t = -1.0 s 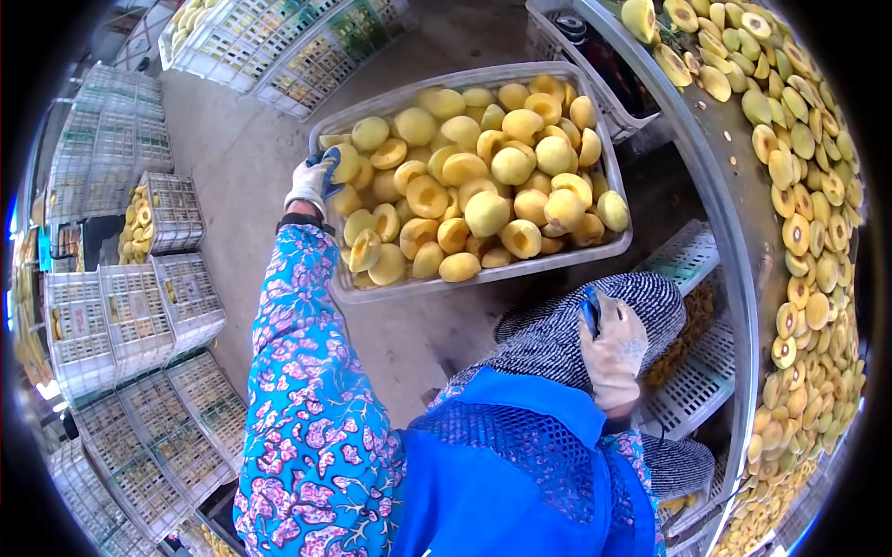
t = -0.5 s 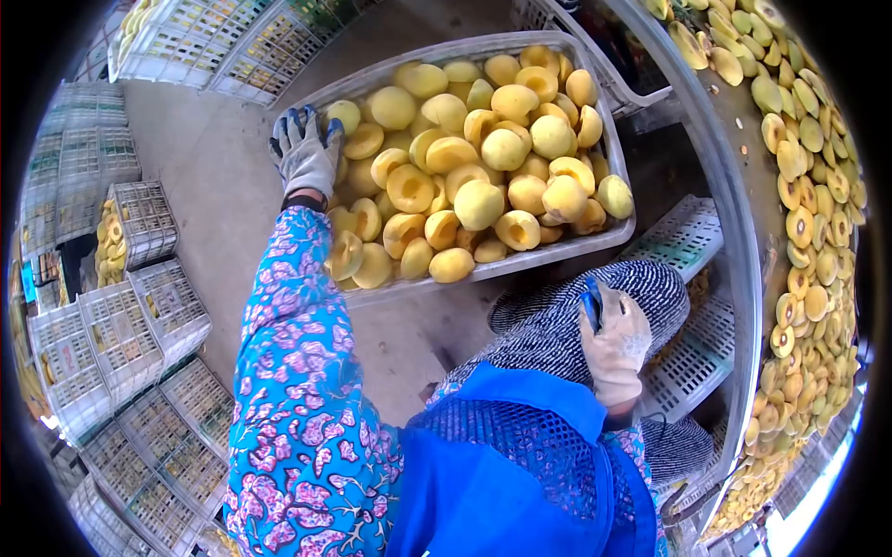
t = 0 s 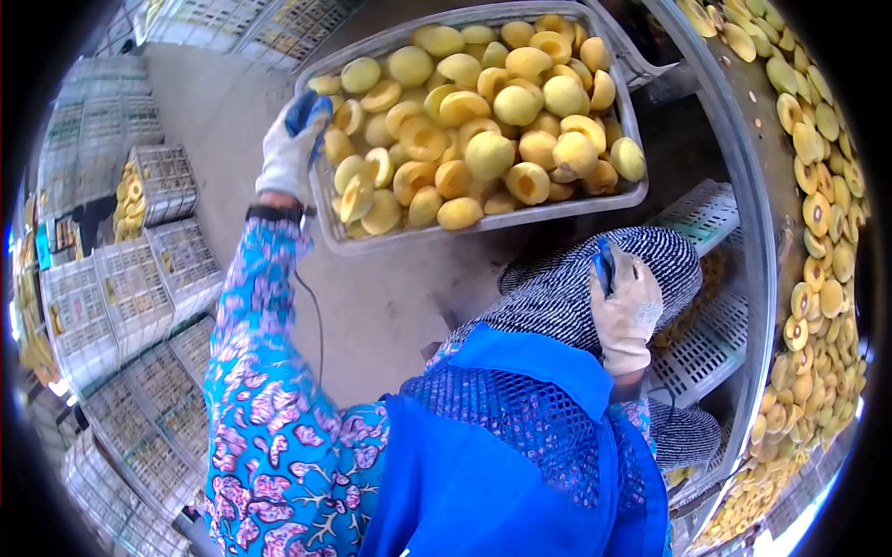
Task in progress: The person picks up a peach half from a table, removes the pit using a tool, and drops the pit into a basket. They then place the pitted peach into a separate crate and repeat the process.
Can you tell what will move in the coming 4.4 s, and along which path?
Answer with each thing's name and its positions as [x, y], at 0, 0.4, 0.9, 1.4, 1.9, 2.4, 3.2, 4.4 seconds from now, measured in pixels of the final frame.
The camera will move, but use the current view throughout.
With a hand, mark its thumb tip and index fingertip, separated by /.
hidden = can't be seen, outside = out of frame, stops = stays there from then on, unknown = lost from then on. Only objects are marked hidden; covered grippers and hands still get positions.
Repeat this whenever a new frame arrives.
blue-handled pitting tool: [604, 266] [605, 277] [604, 276] [597, 268] [604, 270] [603, 274] [599, 259] [616, 284]
left hand: [335, 111]/[312, 94] [349, 184]/[327, 165] [324, 200]/[318, 191] [364, 178]/[342, 153] [373, 166]/[347, 139] [395, 158]/[376, 123] [384, 95]/[360, 72] [417, 143]/[420, 126]
right hand: [598, 267]/[613, 243] [598, 279]/[615, 254] [597, 277]/[613, 253] [593, 271]/[608, 245] [598, 272]/[613, 246] [599, 278]/[613, 253] [597, 264]/[612, 240] [619, 295]/[624, 279]

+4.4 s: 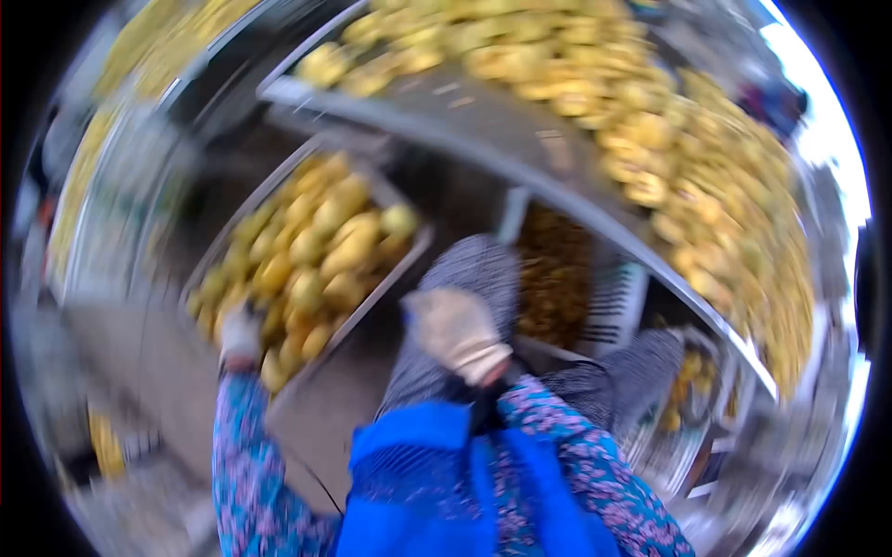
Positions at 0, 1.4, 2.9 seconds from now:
left hand: [263, 316]/[259, 303] [234, 295]/[219, 282] [268, 296]/[252, 280]
right hand: [417, 319]/[414, 307] [407, 320]/[398, 297] [410, 322]/[402, 298]

